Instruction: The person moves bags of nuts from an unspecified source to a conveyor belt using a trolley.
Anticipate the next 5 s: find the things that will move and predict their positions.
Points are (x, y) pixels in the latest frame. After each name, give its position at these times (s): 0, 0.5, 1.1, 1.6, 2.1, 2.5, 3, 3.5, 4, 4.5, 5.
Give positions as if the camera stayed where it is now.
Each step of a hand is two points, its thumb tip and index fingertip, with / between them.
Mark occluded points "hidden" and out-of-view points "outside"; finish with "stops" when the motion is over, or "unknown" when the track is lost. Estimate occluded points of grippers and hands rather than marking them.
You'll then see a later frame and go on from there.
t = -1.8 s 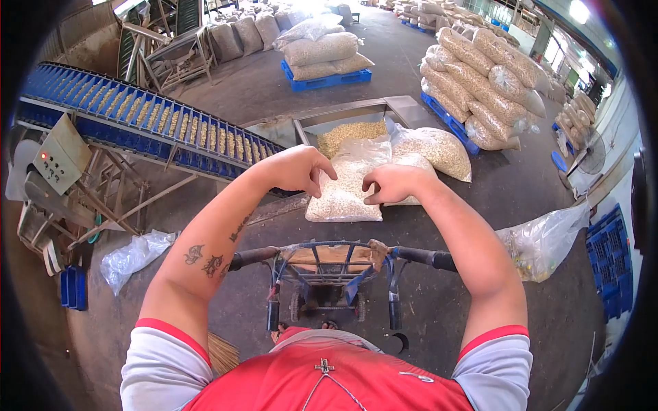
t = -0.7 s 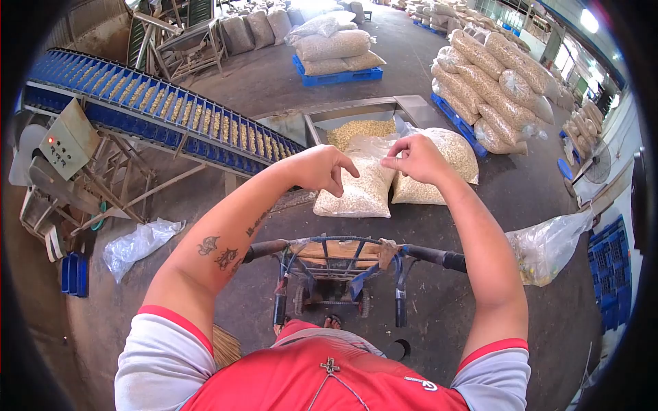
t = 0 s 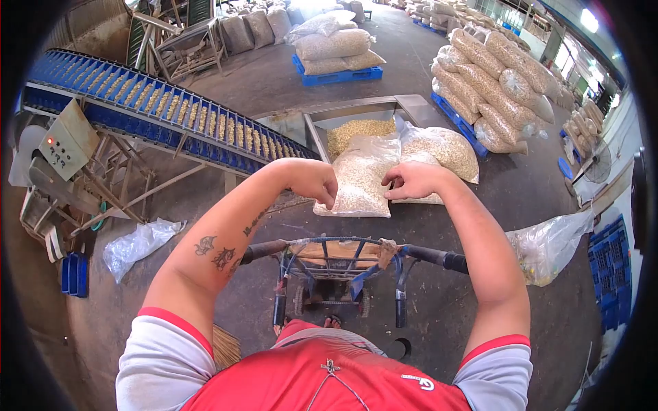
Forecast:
left hand: (328, 206)/(330, 204) (330, 206)/(327, 204) (336, 204)/(332, 200) (336, 199)/(334, 191) (334, 190)/(332, 181) (334, 188)/(333, 178) (332, 184)/(332, 175) (332, 182)/(331, 175) (332, 181)/(331, 173) (331, 177)/(330, 170) (330, 173)/(329, 166)

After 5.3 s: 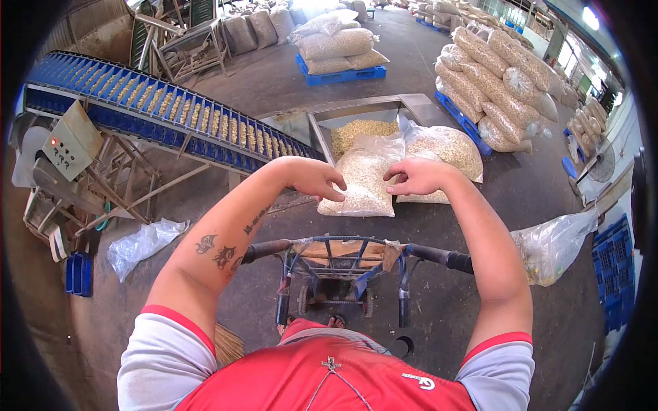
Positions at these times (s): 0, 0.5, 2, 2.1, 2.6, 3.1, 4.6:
left hand: (342, 201)/(341, 190) (342, 199)/(340, 187) (340, 192)/(339, 183) (340, 192)/(339, 183) (340, 191)/(339, 181) (340, 191)/(339, 181) (342, 184)/(328, 187)
right hand: (391, 191)/(390, 178) (390, 189)/(389, 176) (387, 184)/(387, 172) (387, 184)/(387, 172) (387, 183)/(386, 173) (386, 183)/(386, 173) (390, 165)/(391, 162)

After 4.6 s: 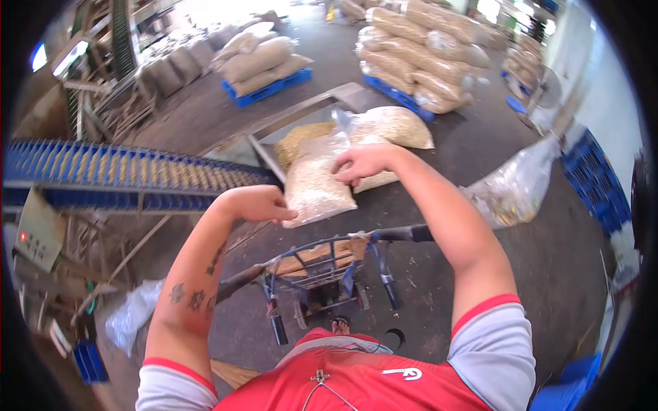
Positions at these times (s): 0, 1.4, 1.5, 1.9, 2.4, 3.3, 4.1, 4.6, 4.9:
left hand: (294, 217)/(282, 222) (284, 159)/(293, 148) (284, 157)/(290, 146) (282, 161)/(286, 153) (291, 171)/(292, 163) (313, 180)/(311, 170) (316, 150)/(305, 140) (323, 178)/(320, 171) (325, 180)/(319, 173)
right hand: (336, 180)/(336, 174) (360, 151)/(367, 149) (357, 144)/(359, 136) (346, 133)/(349, 125) (345, 139)/(347, 131) (357, 163)/(359, 157) (360, 164)/(363, 159) stops

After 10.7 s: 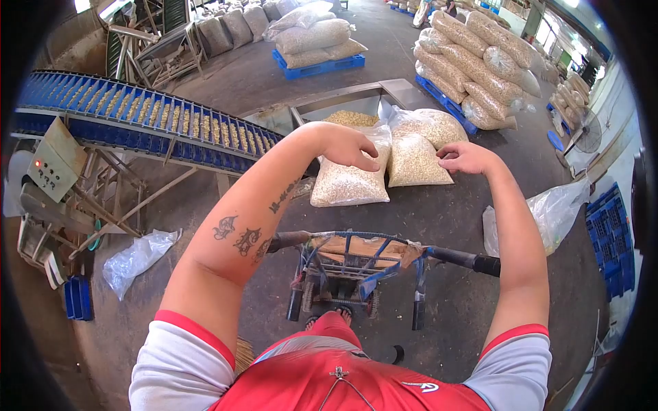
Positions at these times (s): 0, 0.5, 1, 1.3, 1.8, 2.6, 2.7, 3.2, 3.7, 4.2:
left hand: (378, 171)/(371, 153) (380, 172)/(372, 156) (379, 173)/(372, 156) (380, 171)/(371, 156) (379, 171)/(371, 157) (379, 171)/(372, 154) (378, 172)/(370, 155) (375, 170)/(371, 157) (369, 112)/(357, 110) (315, 90)/(318, 93)
right hand: (441, 165)/(440, 158) (442, 166)/(441, 158) (442, 166)/(441, 158) (441, 166)/(440, 158) (441, 167)/(440, 158) (442, 165)/(441, 158) (441, 164)/(441, 159) (439, 165)/(440, 156) (443, 161)/(443, 150) (495, 269)/(500, 264)

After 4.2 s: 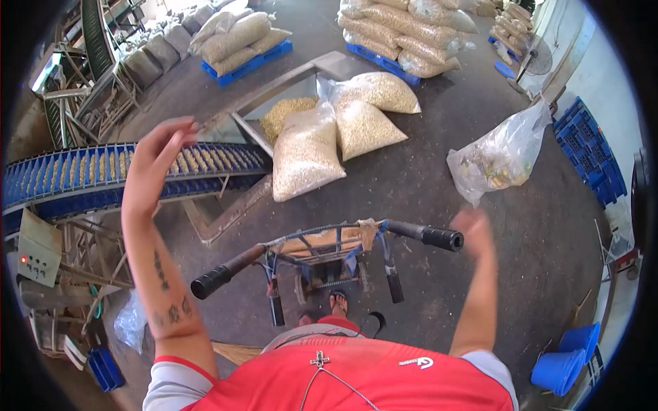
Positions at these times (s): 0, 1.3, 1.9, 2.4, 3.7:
blue metal hand trolley: (324, 255) (352, 303) (437, 253) (491, 230) (508, 214)
left hand: (183, 134)/(194, 128) (247, 266)/(254, 273) (389, 162)/(399, 170) (393, 240)/(388, 231) (376, 133)/(372, 137)
right hand: (458, 229)/(463, 220) (355, 364)/(356, 369) (424, 309)/(425, 313) (493, 265)/(490, 271) (480, 175)/(480, 179)

